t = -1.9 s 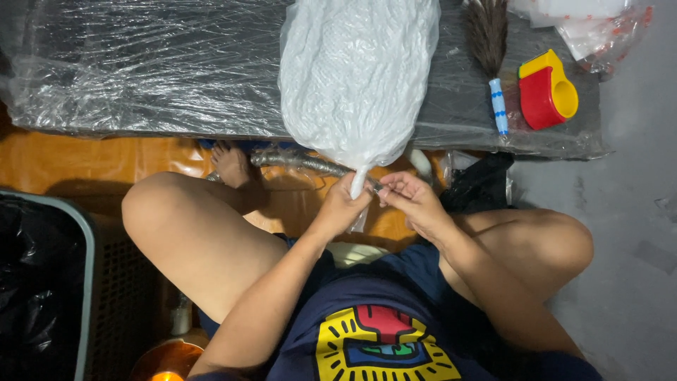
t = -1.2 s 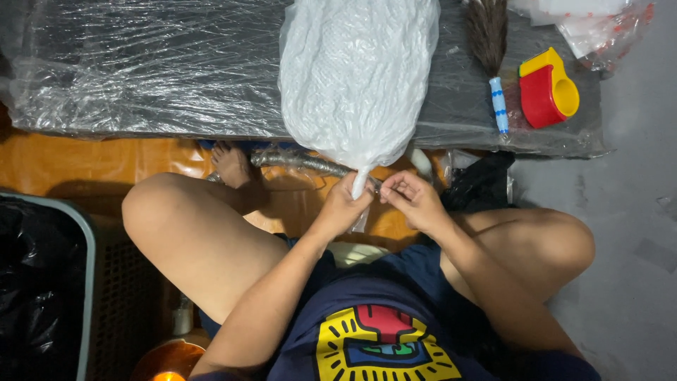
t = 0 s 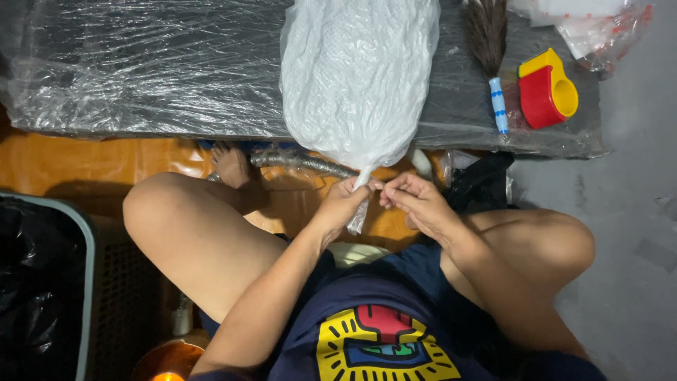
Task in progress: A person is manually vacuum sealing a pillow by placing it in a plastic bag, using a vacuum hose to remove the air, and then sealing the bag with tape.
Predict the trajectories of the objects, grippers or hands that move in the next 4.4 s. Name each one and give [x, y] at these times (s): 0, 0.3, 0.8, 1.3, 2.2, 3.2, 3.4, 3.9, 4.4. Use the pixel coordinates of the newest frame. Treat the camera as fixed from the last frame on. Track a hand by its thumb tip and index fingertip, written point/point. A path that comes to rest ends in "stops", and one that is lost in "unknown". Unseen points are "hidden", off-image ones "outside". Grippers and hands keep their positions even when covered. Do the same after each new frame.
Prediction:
white pillow in plastic bag: [359, 74] [359, 74] [359, 73] [360, 72] [365, 48] [369, 45] [366, 46] [373, 47] [379, 50]
left hand: [381, 180]/[378, 187] [377, 180]/[375, 186] [378, 181]/[376, 187] [376, 182]/[375, 191] [363, 172]/[376, 196] [361, 169]/[373, 196] [356, 164]/[367, 193] [371, 168]/[345, 177] [363, 158]/[379, 124]
right hand: [389, 192]/[388, 188] [399, 186]/[396, 185] [389, 184]/[388, 175] [388, 183]/[388, 179] [364, 184]/[371, 189] [372, 179]/[368, 170] [370, 178]/[364, 167] [373, 176]/[373, 167] [385, 161]/[393, 152]

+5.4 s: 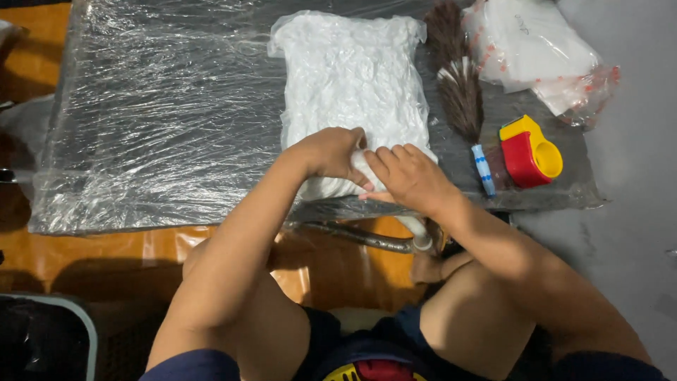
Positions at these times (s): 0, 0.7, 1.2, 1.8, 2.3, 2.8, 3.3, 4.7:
white pillow in plastic bag: [353, 104] [349, 93] [354, 87] [350, 84] [346, 85] [351, 104] [359, 137] [360, 117]
left hand: [367, 192]/[358, 150] [353, 158]/[350, 125] [349, 166]/[352, 124] [350, 155]/[352, 122] [358, 147]/[344, 104] [342, 176]/[337, 124] [358, 200]/[341, 159] [376, 162]/[364, 105]
right hand: [358, 194]/[365, 148] [367, 175]/[370, 142] [373, 143]/[367, 135] [365, 137]/[371, 100] [372, 162]/[365, 98] [380, 177]/[368, 117] [389, 208]/[382, 143] [382, 131]/[383, 101]

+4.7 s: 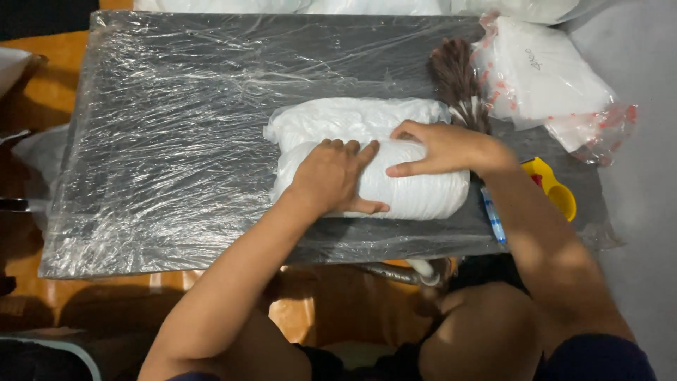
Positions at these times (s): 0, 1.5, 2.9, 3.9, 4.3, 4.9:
white pillow in plastic bag: [368, 159] [377, 133] [375, 187] [390, 148] [383, 149] [388, 152]
left hand: [385, 208]/[373, 145] [385, 92]/[360, 101] [376, 247]/[372, 164] [382, 200]/[390, 139] [381, 196]/[387, 141] [389, 195]/[400, 144]
right hand: [392, 175]/[393, 138] [374, 85]/[382, 96] [392, 242]/[394, 170] [408, 198]/[413, 136] [412, 197]/[412, 133] [421, 193]/[426, 138]

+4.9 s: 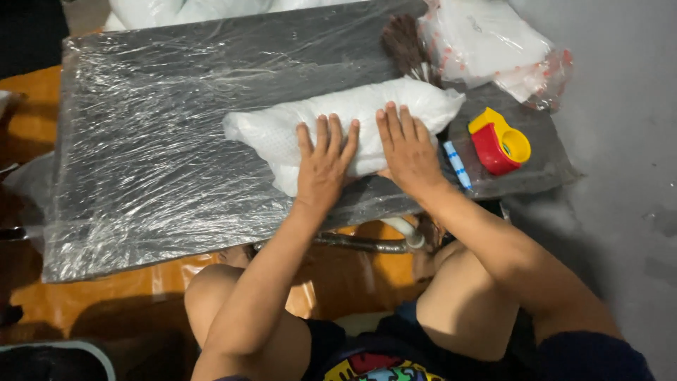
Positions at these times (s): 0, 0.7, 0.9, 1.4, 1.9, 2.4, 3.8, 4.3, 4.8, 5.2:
white pillow in plastic bag: [347, 133] [350, 136] [354, 132] [357, 136] [363, 136] [349, 141] [349, 133] [343, 130] [351, 137] [360, 150]
red and yellow tape dispenser: [498, 142] [498, 142] [498, 142] [502, 138] [561, 38] [373, 84] [359, 109] [365, 148] [396, 224] [401, 256]
left hand: [356, 175]/[355, 123] [356, 177]/[370, 130] [357, 174]/[371, 132] [348, 159]/[372, 135] [347, 161]/[375, 134] [349, 161]/[372, 134] [346, 151]/[343, 122] [339, 139]/[339, 116] [355, 155]/[341, 119] [360, 195]/[350, 133]
right hand: [386, 169]/[376, 112] [382, 179]/[381, 116] [404, 164]/[412, 119] [493, 155]/[510, 146] [592, 30]/[587, 24] [386, 41]/[380, 65] [360, 83]/[359, 104] [360, 133]/[365, 152] [394, 226]/[405, 229] [410, 257]/[404, 266]

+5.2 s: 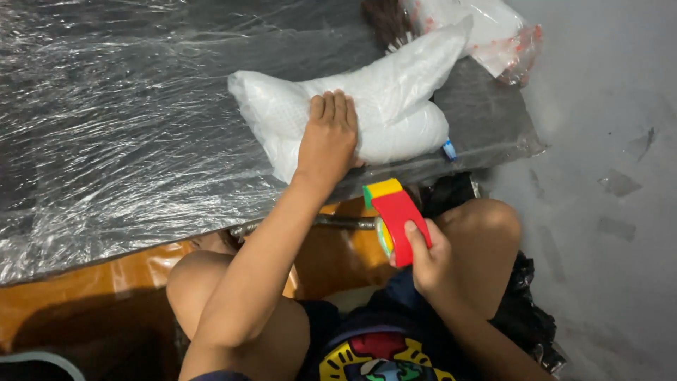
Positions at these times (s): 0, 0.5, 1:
white pillow in plastic bag: [354, 114] [358, 120] [361, 132]
red and yellow tape dispenser: [397, 221] [387, 224] [386, 236]
left hand: [352, 163]/[346, 96] [353, 169]/[350, 115] [372, 196]/[351, 132]
right hand: [409, 220]/[401, 230] [398, 223]/[392, 232] [386, 237]/[383, 247]

